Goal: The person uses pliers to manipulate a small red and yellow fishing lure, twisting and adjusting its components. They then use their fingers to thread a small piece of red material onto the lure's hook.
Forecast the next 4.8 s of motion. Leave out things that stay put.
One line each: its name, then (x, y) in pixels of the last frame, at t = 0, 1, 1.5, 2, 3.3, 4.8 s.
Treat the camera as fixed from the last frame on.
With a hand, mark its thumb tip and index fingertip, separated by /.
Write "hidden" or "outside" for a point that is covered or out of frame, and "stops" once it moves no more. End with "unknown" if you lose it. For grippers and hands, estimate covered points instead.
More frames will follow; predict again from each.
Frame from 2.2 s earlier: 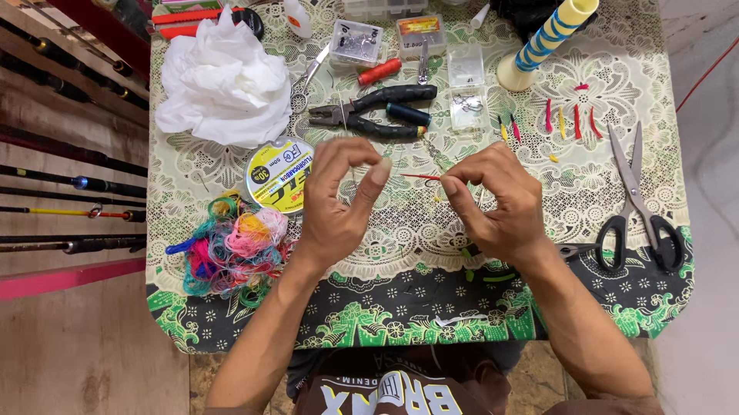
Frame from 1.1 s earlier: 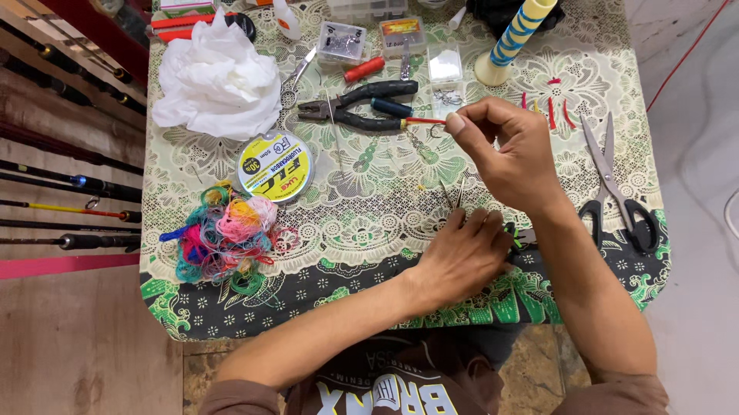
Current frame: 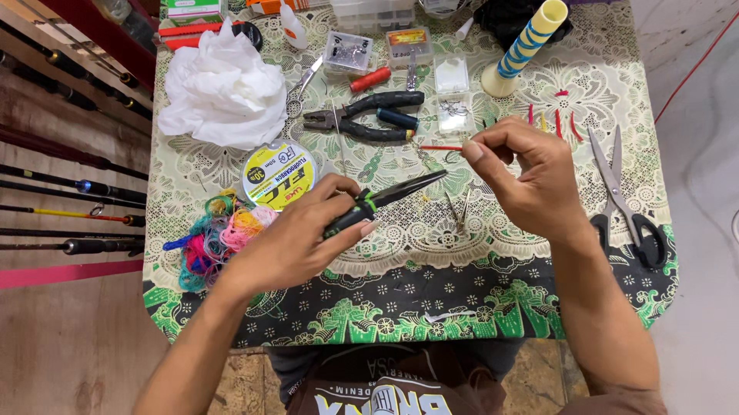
green and black needle-nose pliers: (369, 204) (355, 195) (354, 195) (351, 197) (349, 200) (341, 215)
small red fishing lure with hook: (442, 148) (419, 170) (419, 168) (416, 173) (415, 175) (415, 184)
left hand: (369, 227)/(356, 230) (352, 223)/(335, 219) (349, 224)/(337, 214) (359, 229)/(348, 182) (359, 231)/(339, 192) (353, 248)/(334, 209)
right hand: (467, 146)/(466, 155) (440, 171)/(444, 177) (442, 166)/(446, 173) (435, 173)/(440, 176) (442, 175)/(438, 173) (437, 191)/(432, 196)

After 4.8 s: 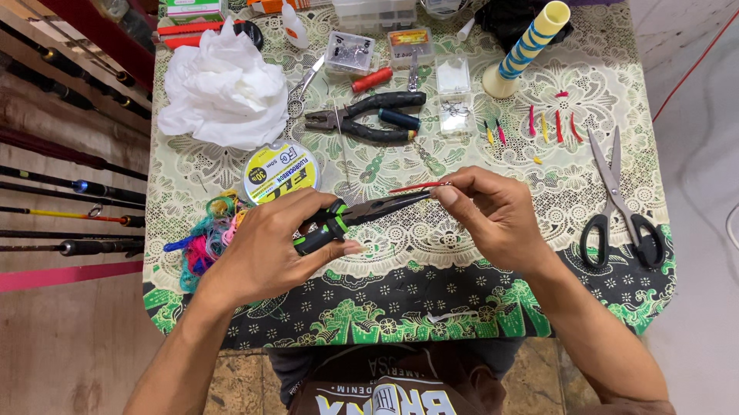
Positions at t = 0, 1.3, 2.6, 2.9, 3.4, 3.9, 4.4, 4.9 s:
green and black needle-nose pliers: (348, 217) (317, 222) (326, 285) (320, 276) (313, 252) (319, 261) (325, 284) (321, 293)
small red fishing lure with hook: (419, 186) (387, 184) (416, 269) (410, 257) (397, 216) (398, 234) (410, 264) (409, 275)
dark teal thread spool: (400, 119) (415, 126) (436, 134) stops
left hand: (358, 250)/(338, 211) (327, 250)/(300, 206) (329, 314)/(307, 264) (330, 308)/(303, 257) (327, 279)/(292, 233) (328, 287)/(296, 244) (331, 305)/(301, 269) (336, 320)/(298, 272)
right hand: (442, 193)/(436, 197) (420, 256)/(420, 247) (439, 214)/(439, 215) (432, 234)/(427, 236) (424, 281)/(425, 278) (451, 286)/(452, 282) (458, 233)/(466, 234) (436, 215)/(434, 214)

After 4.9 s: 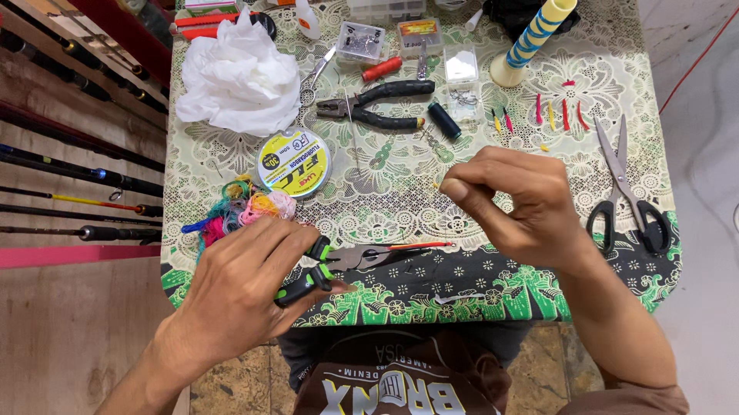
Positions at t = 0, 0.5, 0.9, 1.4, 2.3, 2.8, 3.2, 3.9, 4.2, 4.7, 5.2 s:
green and black needle-nose pliers: (336, 262) (325, 242) (324, 223) (346, 227) (353, 198) (341, 149) (343, 153) (359, 170) (347, 164) (333, 151) (344, 157)
small red fishing lure with hook: (420, 246) (406, 216) (398, 195) (419, 211) (437, 184) (422, 124) (422, 133) (438, 162) (430, 152) (413, 125) (422, 136)
left hand: (350, 288)/(314, 242) (338, 268)/(306, 225) (334, 249)/(304, 208) (351, 252)/(326, 214) (363, 226)/(333, 181) (348, 174)/(322, 132) (346, 176)/(327, 136) (367, 196)/(341, 155) (358, 193)/(331, 147) (343, 178)/(316, 133) (355, 177)/(325, 142)
right hand: (447, 187)/(444, 187) (433, 226)/(425, 229) (436, 248)/(436, 242) (463, 209)/(463, 203) (462, 158)/(460, 158) (443, 174)/(440, 166) (463, 149)/(468, 148) (480, 107)/(480, 115) (460, 111)/(463, 116) (436, 148)/(434, 145) (462, 141)/(467, 143)

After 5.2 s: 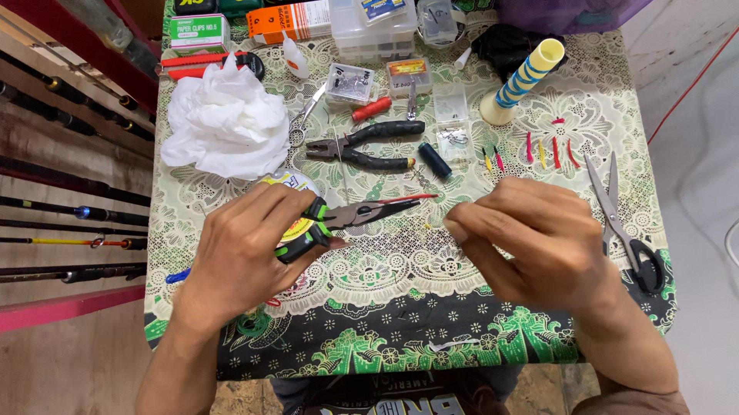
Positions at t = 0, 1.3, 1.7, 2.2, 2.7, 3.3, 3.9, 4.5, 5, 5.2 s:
green and black needle-nose pliers: (331, 220) (321, 218) (329, 219) (341, 236) (325, 222) (327, 211) (346, 234) (324, 220) (326, 213) (334, 217)
small red fishing lure with hook: (411, 198) (399, 190) (407, 195) (421, 224) (402, 199) (399, 182) (424, 223) (402, 192) (397, 182) (405, 190)
left hand: (343, 240)/(312, 205) (335, 244)/(302, 200) (341, 239)/(310, 204) (352, 260)/(323, 221) (334, 248)/(308, 204) (337, 233)/(307, 199) (358, 260)/(329, 218) (340, 247)/(307, 203) (334, 233)/(306, 195) (343, 237)/(313, 202)
right hand: (451, 221)/(456, 222) (422, 217)/(422, 212) (444, 215)/(446, 216) (453, 192)/(453, 194) (430, 197)/(427, 194) (433, 215)/(436, 215) (456, 189)/(457, 190) (429, 202)/(429, 197) (436, 216)/(439, 213) (446, 209)/(449, 209)

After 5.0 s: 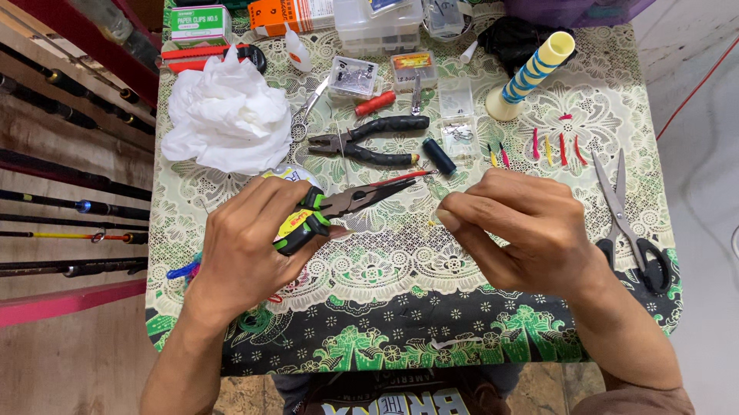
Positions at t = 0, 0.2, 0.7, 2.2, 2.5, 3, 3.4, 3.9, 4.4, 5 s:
green and black needle-nose pliers: (330, 209) (338, 213) (352, 226) (341, 216) (350, 226) (340, 226) (330, 212) (336, 210) (350, 231) (333, 219)
small red fishing lure with hook: (403, 178) (411, 186) (426, 210) (415, 193) (425, 210) (418, 209) (404, 181) (409, 183) (427, 217) (412, 195)
left hand: (338, 230)/(309, 190) (347, 234)/(317, 198) (362, 244)/(331, 212) (354, 235)/(321, 203) (361, 242)/(329, 212) (351, 252)/(322, 209) (346, 238)/(312, 193) (347, 229)/(314, 195) (364, 249)/(330, 215) (350, 242)/(315, 202)
right hand: (443, 213)/(447, 210) (454, 206)/(457, 206) (466, 184)/(468, 185) (460, 204)/(463, 204) (464, 188)/(467, 188) (451, 187)/(449, 186) (436, 211)/(431, 208) (452, 212)/(455, 212) (465, 183)/(466, 188) (442, 190)/(437, 181)

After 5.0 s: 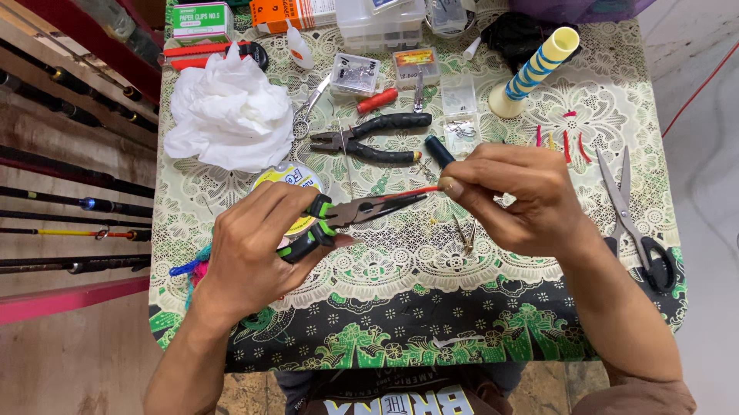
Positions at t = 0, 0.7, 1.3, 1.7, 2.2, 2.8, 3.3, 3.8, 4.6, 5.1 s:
green and black needle-nose pliers: (335, 217) (340, 212) (354, 231) (350, 233) (332, 213) (340, 213) (353, 233) (335, 223) (335, 210) (351, 230)
small red fishing lure with hook: (413, 193) (413, 186) (431, 217) (430, 219) (408, 182) (414, 186) (431, 220) (416, 202) (407, 184) (427, 218)
left hand: (352, 240)/(317, 200) (350, 229)/(318, 197) (365, 251)/(334, 214) (364, 257)/(330, 216) (351, 237)/(314, 195) (351, 231)/(319, 199) (361, 251)/(333, 216) (353, 245)/(317, 208) (345, 227)/(312, 193) (359, 248)/(329, 215)
right hand: (444, 187)/(439, 179) (459, 212)/(460, 211) (471, 176)/(475, 181) (462, 181)/(460, 183) (438, 200)/(437, 201) (459, 210)/(461, 208) (469, 184)/(471, 187) (447, 190)/(442, 188) (457, 211)/(455, 215) (464, 187)/(466, 188)

